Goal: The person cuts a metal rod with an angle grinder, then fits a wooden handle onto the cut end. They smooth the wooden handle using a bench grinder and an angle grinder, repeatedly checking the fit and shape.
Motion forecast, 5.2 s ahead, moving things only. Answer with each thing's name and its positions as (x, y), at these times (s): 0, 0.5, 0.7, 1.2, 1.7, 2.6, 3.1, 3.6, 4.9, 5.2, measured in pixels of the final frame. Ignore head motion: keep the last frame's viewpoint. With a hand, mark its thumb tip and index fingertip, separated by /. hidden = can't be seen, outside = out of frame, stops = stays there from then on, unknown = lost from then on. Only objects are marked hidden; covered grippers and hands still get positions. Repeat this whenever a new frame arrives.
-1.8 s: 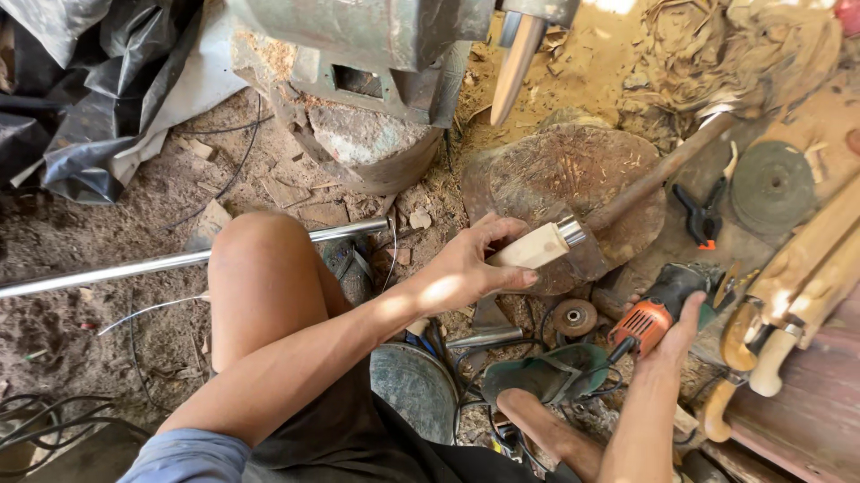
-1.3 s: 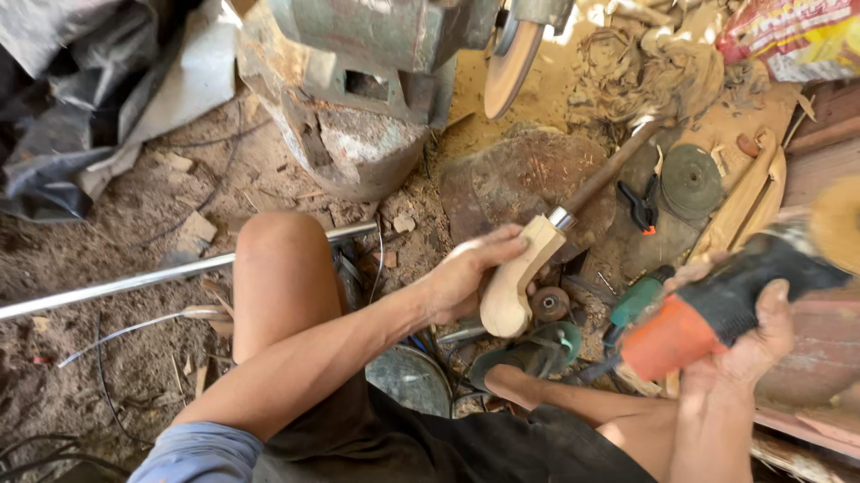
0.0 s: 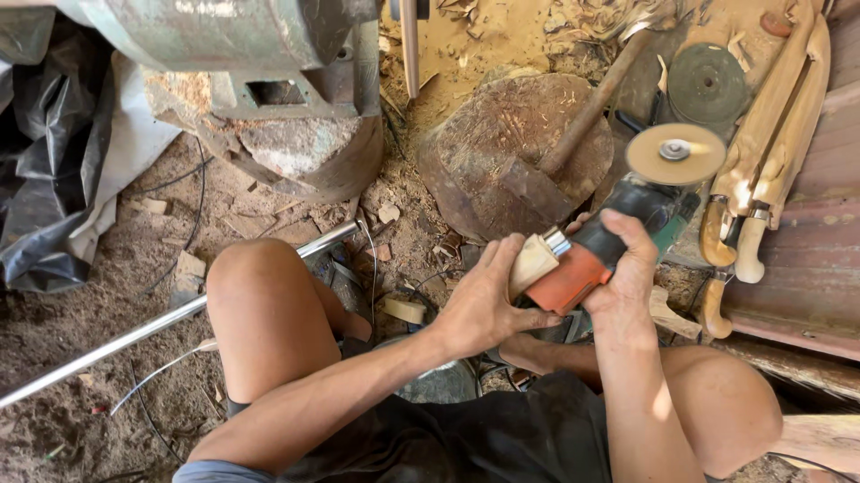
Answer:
curved wooden handle with metal ferrule: (528, 267) (502, 193) (506, 186) (506, 186) (505, 187) (500, 185) (499, 186) (498, 187) (507, 188) (500, 179)
orange and black angle grinder: (611, 235) (590, 279) (583, 280) (576, 265) (574, 263) (575, 265) (573, 262) (572, 259) (575, 247) (576, 248)
left hand: (559, 328)/(528, 234) (519, 199)/(508, 178) (522, 185)/(505, 169) (522, 185)/(507, 176) (522, 190)/(509, 175) (520, 177)/(507, 178) (520, 177)/(507, 178) (518, 179)/(506, 177) (519, 192)/(507, 186) (515, 182)/(505, 174)
right hand: (609, 214)/(599, 212) (570, 282)/(579, 267) (560, 284)/(568, 267) (552, 270)/(565, 251) (551, 270)/(563, 254) (552, 270)/(567, 252) (551, 271)/(565, 255) (549, 267)/(560, 254) (552, 250)/(561, 233) (553, 254)/(564, 238)

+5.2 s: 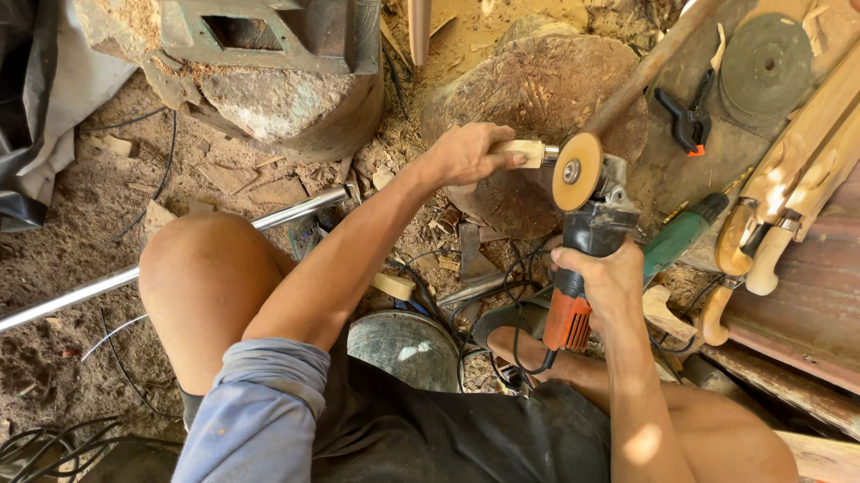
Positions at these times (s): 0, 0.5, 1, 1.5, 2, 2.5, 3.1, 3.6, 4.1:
orange and black angle grinder: (583, 251) (574, 251) (575, 246) (618, 224) (575, 252) (575, 250) (587, 232) (575, 254) (578, 247)
right hand: (556, 255)/(571, 237) (548, 258)/(561, 242) (548, 251)/(560, 236) (583, 242)/(600, 224) (548, 258)/(562, 242) (549, 253)/(561, 241) (558, 235)/(571, 217) (549, 257)/(562, 243) (551, 253)/(562, 241)

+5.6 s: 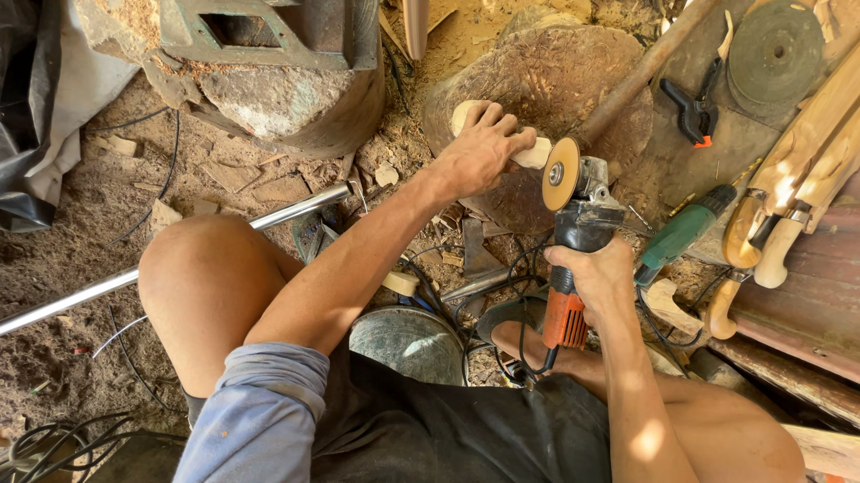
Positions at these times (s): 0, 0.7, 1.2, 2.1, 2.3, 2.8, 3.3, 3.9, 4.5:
orange and black angle grinder: (576, 250) (587, 246) (572, 254) (585, 233) (588, 245) (574, 248) (581, 235) (583, 249) (572, 246)
left hand: (511, 166)/(529, 142) (519, 165)/(518, 147) (500, 154)/(523, 135) (501, 154)/(525, 136) (503, 152)/(516, 134) (508, 144)/(524, 124) (507, 149)/(526, 121) (516, 141)/(521, 133) (518, 137)/(524, 134)
right hand: (550, 254)/(561, 241) (560, 248)/(574, 228) (545, 258)/(563, 239) (556, 234)/(569, 218) (560, 245)/(573, 227) (547, 254)/(562, 239) (551, 241)/(565, 227) (556, 251)/(568, 235) (545, 252)/(559, 238)

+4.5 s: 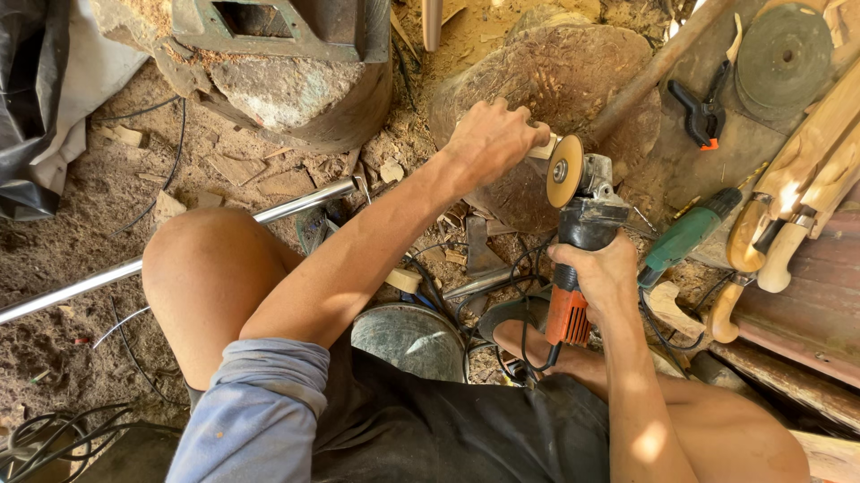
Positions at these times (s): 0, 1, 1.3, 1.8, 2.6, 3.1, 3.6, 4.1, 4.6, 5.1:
curved wooden handle with metal ferrule: (524, 144) (510, 144) (517, 142) (509, 141) (514, 143) (521, 143) (518, 139) (508, 145) stops
orange and black angle grinder: (580, 247) (588, 231) (590, 245) (575, 245) (586, 240) (596, 221) (582, 244) (580, 246) (585, 229) (584, 243)
left hand: (528, 136)/(534, 133) (508, 157)/(538, 135) (503, 151)/(527, 133) (500, 152)/(528, 131) (503, 153)/(531, 127) (513, 160)/(538, 134) (514, 158)/(523, 133) (502, 154)/(524, 133) (506, 153)/(526, 131) (511, 153)/(523, 133)
right hand: (553, 252)/(567, 238) (560, 233)/(570, 222) (562, 247)/(575, 231) (549, 251)/(563, 235) (558, 245)/(569, 232) (570, 230)/(583, 214) (554, 249)/(567, 233) (553, 249)/(566, 236) (556, 230)/(571, 215) (556, 247)/(570, 228)

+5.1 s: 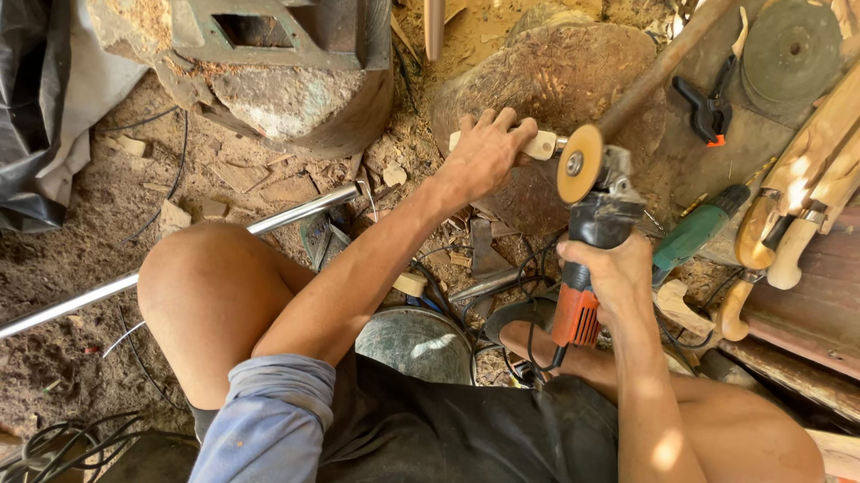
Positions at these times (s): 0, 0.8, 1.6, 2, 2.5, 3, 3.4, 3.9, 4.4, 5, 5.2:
left hand: (515, 153)/(527, 132) (520, 143)/(533, 126) (532, 160)/(532, 137) (532, 162)/(530, 136) (534, 163)/(531, 135) (536, 164)/(535, 136) (533, 166)/(539, 132) (515, 143)/(530, 134) (515, 141)/(535, 127) (507, 156)/(543, 133) (512, 156)/(548, 136)

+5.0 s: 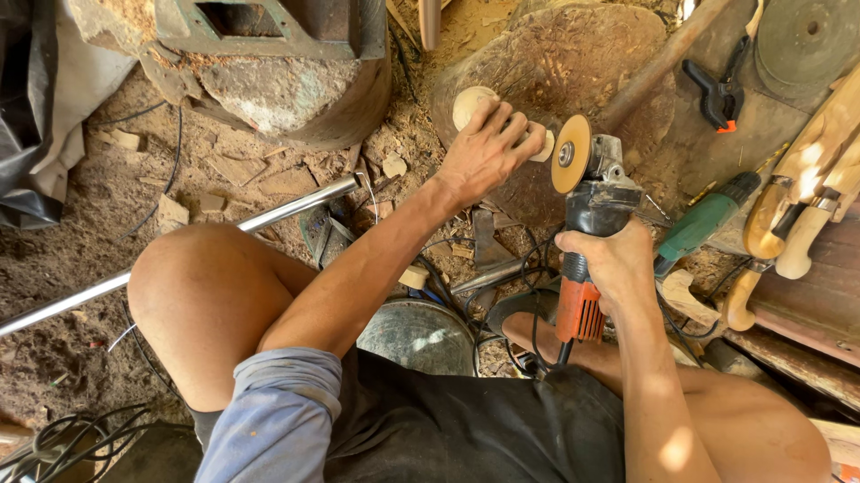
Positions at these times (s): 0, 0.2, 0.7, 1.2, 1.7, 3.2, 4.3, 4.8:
curved wooden handle with metal ferrule: (505, 127) (507, 130) (560, 177) (604, 265) (583, 237) (558, 233) (628, 159) (704, 129)
orange and black angle grinder: (591, 235) (608, 228) outside outside outside (829, 161) stops
left hand: (500, 152)/(536, 128) (505, 152)/(540, 131) (582, 198)/(564, 166) (616, 329)/(627, 232) (595, 249)/(595, 217) (550, 207)/(538, 178) (498, 233)/(497, 228) (501, 218)/(501, 217)
right hand: (561, 242)/(574, 228) (563, 234)/(577, 221) (654, 216)/(646, 212) (662, 223)/(647, 221) (693, 188)/(680, 190) (639, 221)/(677, 211) (607, 139)/(649, 117) (708, 102)/(808, 92)

